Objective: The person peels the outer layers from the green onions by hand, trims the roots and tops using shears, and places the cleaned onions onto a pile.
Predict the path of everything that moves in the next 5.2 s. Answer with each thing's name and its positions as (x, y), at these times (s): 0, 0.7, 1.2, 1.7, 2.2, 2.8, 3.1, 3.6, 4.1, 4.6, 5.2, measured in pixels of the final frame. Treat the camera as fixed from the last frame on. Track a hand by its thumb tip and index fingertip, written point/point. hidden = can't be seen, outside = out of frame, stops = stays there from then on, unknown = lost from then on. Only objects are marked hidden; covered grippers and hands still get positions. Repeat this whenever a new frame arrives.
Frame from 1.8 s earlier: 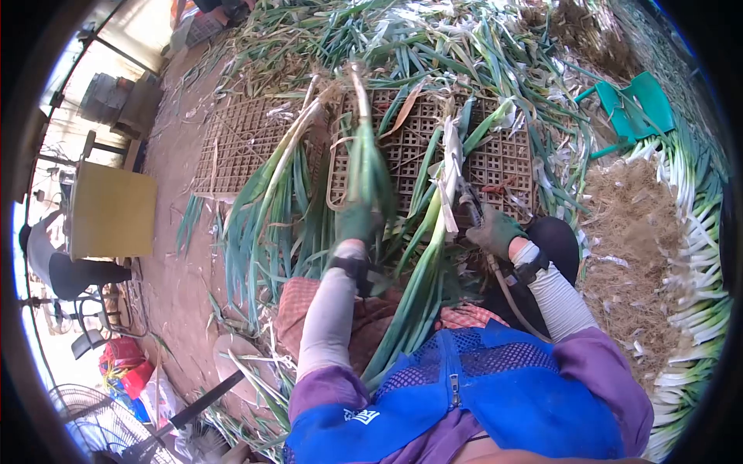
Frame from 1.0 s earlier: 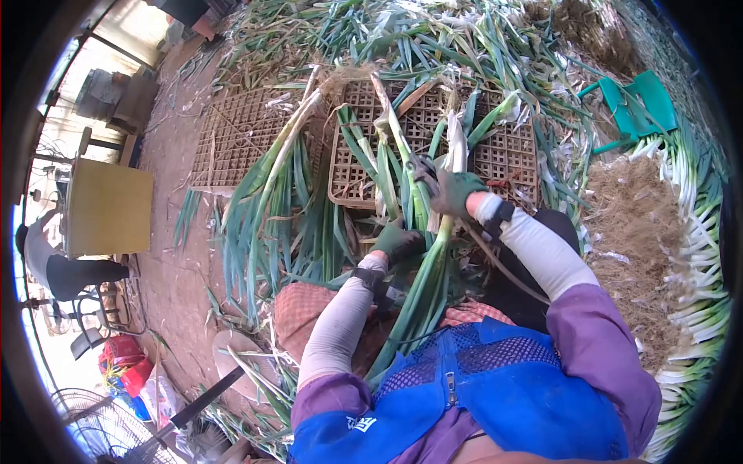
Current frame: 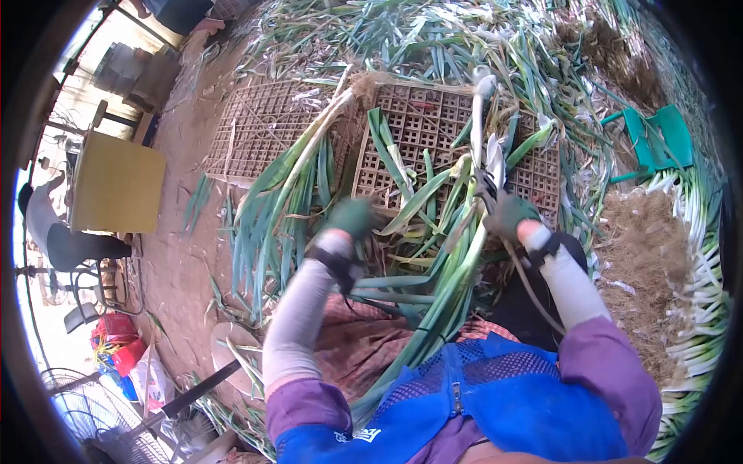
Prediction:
air nozzle gun with hose: (488, 191) (489, 212) (442, 255) (445, 247) (446, 232) (429, 133) (434, 147) (464, 189) (460, 188) (455, 229) (431, 193)
green onion: (295, 172) (322, 155) (371, 195) (401, 193) (416, 189) (415, 192) (433, 191) (447, 186) stops
green onion: (282, 166) (282, 166) (282, 166) (282, 166) (282, 166) (282, 166) (282, 166) (307, 146) (313, 147) (401, 164) (404, 176)
left hand: (382, 222)/(376, 210) (323, 177)/(315, 170) (379, 212)/(370, 203) (402, 219)/(385, 210) (417, 214)/(408, 209) (419, 217)/(412, 212) (431, 234)/(424, 222) (308, 158)/(294, 150) (303, 174)/(296, 166) (396, 181)/(385, 180) (391, 179)/(384, 189)
right hand: (485, 215)/(501, 202) (482, 245)/(496, 227) (455, 292)/(462, 271) (457, 283)/(467, 263) (457, 268)/(468, 247) (435, 166)/(446, 158) (444, 174)/(447, 160) (469, 218)/(482, 199) (465, 218)/(480, 202) (461, 261)/(471, 242) (432, 223)/(448, 210)

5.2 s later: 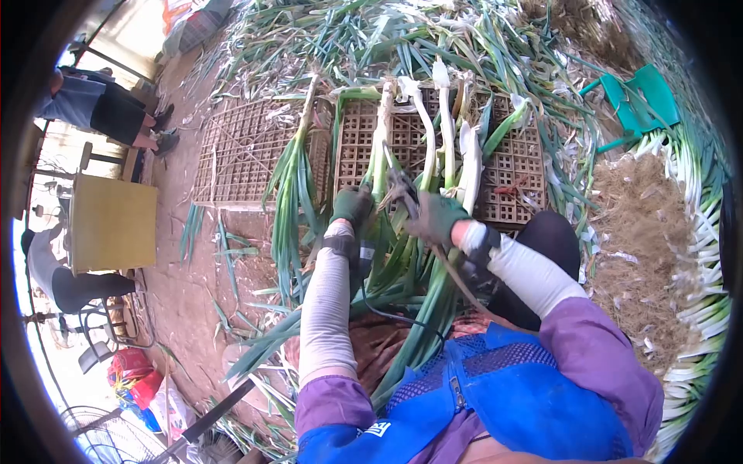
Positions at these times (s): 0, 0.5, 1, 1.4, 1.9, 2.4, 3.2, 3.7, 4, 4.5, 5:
air nozzle gun with hose: (405, 193) (402, 146) (411, 136) (429, 153) (433, 168) (431, 166) (405, 171) (407, 185) (389, 141) (440, 147) (454, 161)
green onion: (378, 180) (384, 176) (398, 181) (438, 193) (439, 174) stops
green onion: (301, 137) (301, 137) (301, 137) (301, 137) (297, 135) (342, 133) (381, 166) (390, 178) (390, 180) (426, 159) (427, 160)
left hand: (367, 184)/(363, 194) (384, 191)/(382, 199) (390, 193)/(397, 205) (434, 204)/(431, 210) (295, 183)/(272, 176) (339, 182)/(333, 182) (387, 199)/(384, 198) (396, 205)/(393, 208) (397, 207)/(394, 208) (427, 226)/(415, 223) (339, 229)/(316, 222)
right hand: (409, 223)/(426, 207) (407, 172)/(423, 162) (416, 160)/(433, 148) (432, 179)/(448, 165) (436, 196)/(446, 167) (428, 196)/(445, 182) (406, 202)/(423, 188) (414, 217)/(431, 200) (398, 167)/(410, 157) (437, 174)/(450, 154) (452, 190)/(471, 168)

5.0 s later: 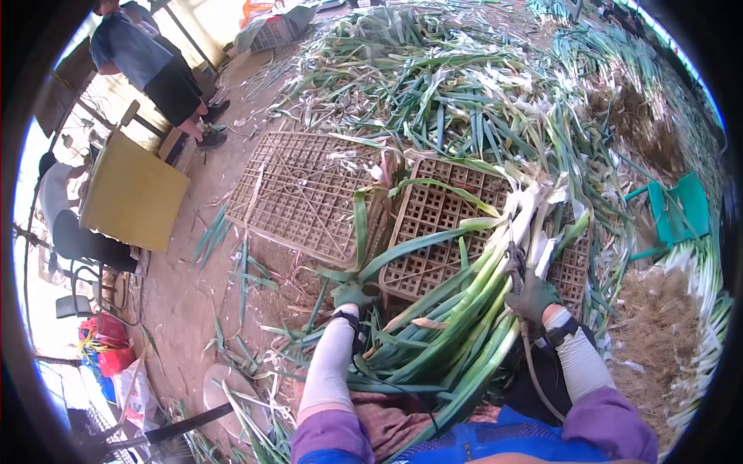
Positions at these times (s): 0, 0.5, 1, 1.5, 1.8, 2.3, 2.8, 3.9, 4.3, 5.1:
air nozzle gun with hose: (517, 267) (511, 267) (520, 270) (516, 340) (504, 365) (468, 288) (483, 279) (494, 302) (489, 342) (475, 267)
pair of green onions: (374, 238) (372, 242) (351, 242) (449, 285) (440, 281) (448, 280) (459, 282) (460, 283) (458, 289) (451, 279)
left hand: (375, 298)/(352, 283) (371, 284)/(361, 281) (329, 289)/(315, 287) (436, 324)/(422, 310) (446, 308)/(430, 302) (461, 317)/(456, 308) (469, 319)/(462, 316) (458, 318)/(459, 311) (474, 321)/(467, 308) (446, 311)/(441, 300)
right hand: (509, 297)/(530, 277) (506, 295)/(526, 273) (514, 298)/(530, 274) (510, 367)/(516, 346) (502, 395)/(510, 372) (470, 314)/(476, 301) (482, 312)/(491, 289) (493, 334)/(507, 315) (493, 372)/(506, 352) (474, 299)/(488, 283)

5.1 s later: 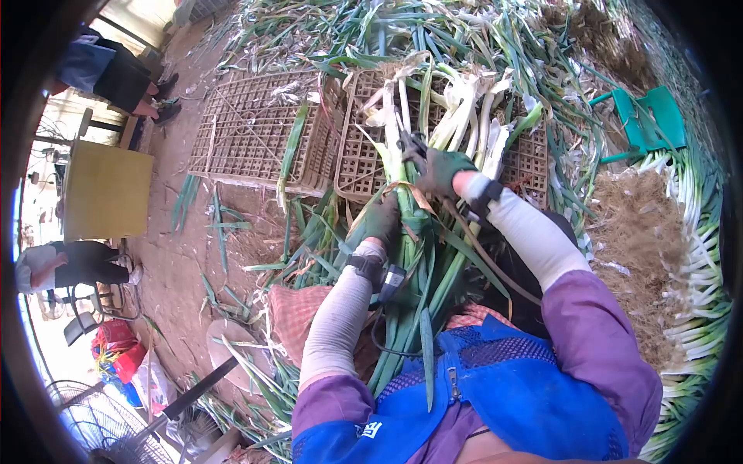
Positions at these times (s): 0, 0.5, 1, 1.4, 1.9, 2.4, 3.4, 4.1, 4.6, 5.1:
air nozzle gun with hose: (414, 152) (415, 189) (443, 185) (425, 179) (420, 176) (433, 187) (420, 137) (500, 129) (521, 168) (521, 168)
pair of green onions: (402, 174) (397, 170) (420, 161) (411, 158) (411, 158) (411, 158) (411, 158) (411, 158) (415, 161) (436, 117)
green onion: hidden hidden hidden hidden (328, 179) (259, 138) (377, 186) (379, 200) (400, 161) (423, 122)
left hand: (399, 203)/(394, 194) (389, 195)/(392, 192) (399, 185)/(396, 194) (330, 200)/(320, 204) (327, 202)/(319, 200) (273, 163)/(263, 156) (379, 206)/(374, 199) (380, 217)/(369, 217) (409, 175)/(411, 174) (445, 155)/(438, 146)
right hand: (418, 182)/(433, 167) (428, 216)/(440, 194) (448, 214)/(464, 193) (435, 211)/(439, 182) (429, 207)/(432, 178) (436, 214)/(442, 195) (412, 164)/(431, 162) (487, 148)/(507, 138) (427, 193)/(424, 184) (477, 148)/(452, 150)

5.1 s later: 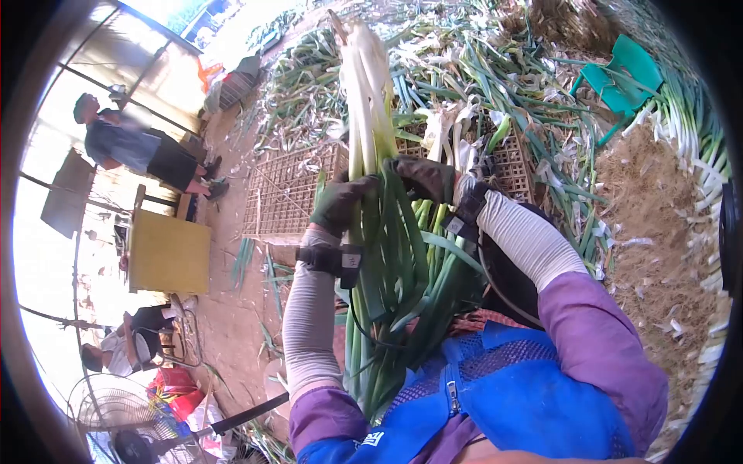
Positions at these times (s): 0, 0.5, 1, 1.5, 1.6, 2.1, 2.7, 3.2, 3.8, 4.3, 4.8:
pair of green onions: (378, 157) (388, 139) (365, 99) (364, 213) (381, 224) (367, 260) (373, 278) (417, 290) (424, 284) (425, 294) (605, 132)
green onion: (356, 162) (347, 169) (337, 109) (356, 228) (375, 239) (361, 270) (366, 287) (409, 296) (417, 289) (427, 300) (627, 133)
handful of onion peels: hidden hidden hidden (406, 114) (460, 133) (545, 98) (593, 301) (430, 46) hidden hidden hidden
left hand: (373, 178)/(375, 174) (376, 186)/(367, 155) (372, 130)/(361, 113) (383, 243)/(378, 225) (401, 255)/(396, 234) (371, 291)/(368, 278) (386, 299)/(386, 289) (428, 312)/(416, 294) (432, 302)/(422, 290) (442, 307)/(439, 298) (544, 252)/(550, 201)
right hand: (397, 167)/(384, 174) (419, 174)/(404, 177) (391, 135)/(376, 146) (533, 109)/(529, 39) (532, 68)/(518, 21) (566, 71)/(557, 67) (608, 270)/(608, 270) (460, 190)/(453, 164) (486, 150)/(488, 136) (484, 245)/(485, 238) (641, 155)/(645, 141)

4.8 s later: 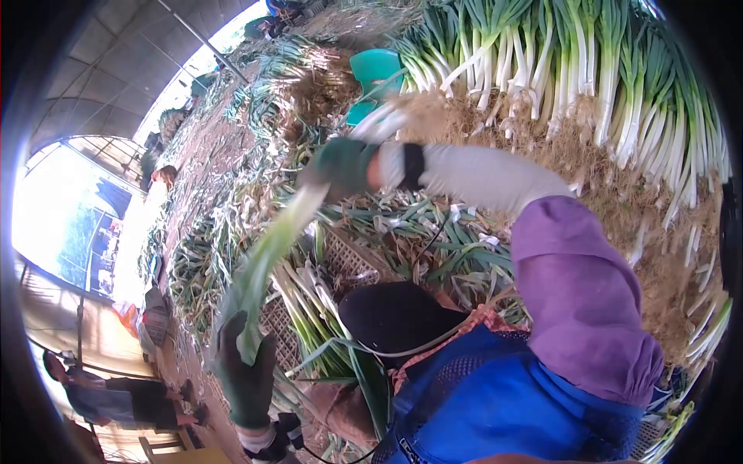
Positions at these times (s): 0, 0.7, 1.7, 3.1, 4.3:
green onion: hidden hidden (307, 321) (228, 326) hidden
green onion: hidden hidden (300, 325) (225, 327) hidden
green onion: hidden hidden (292, 325) (222, 327) hidden
green onion: hidden hidden (285, 326) (223, 330) hidden
pair of green onions: (302, 211) (449, 50) hidden hidden hidden
green onion: (295, 206) (445, 51) hidden hidden hidden
thick green onion: (338, 330) (338, 330) (338, 330) (325, 307) (349, 342)
left hand: (271, 340)/(246, 320) (309, 343)/(305, 342) (321, 348)/(326, 346) (242, 339)/(225, 333) (222, 393)/(219, 389)
right hand: (319, 200)/(315, 188) (446, 71)/(450, 69) (336, 281)/(334, 280) (292, 295)/(292, 301) (318, 333)/(321, 335)

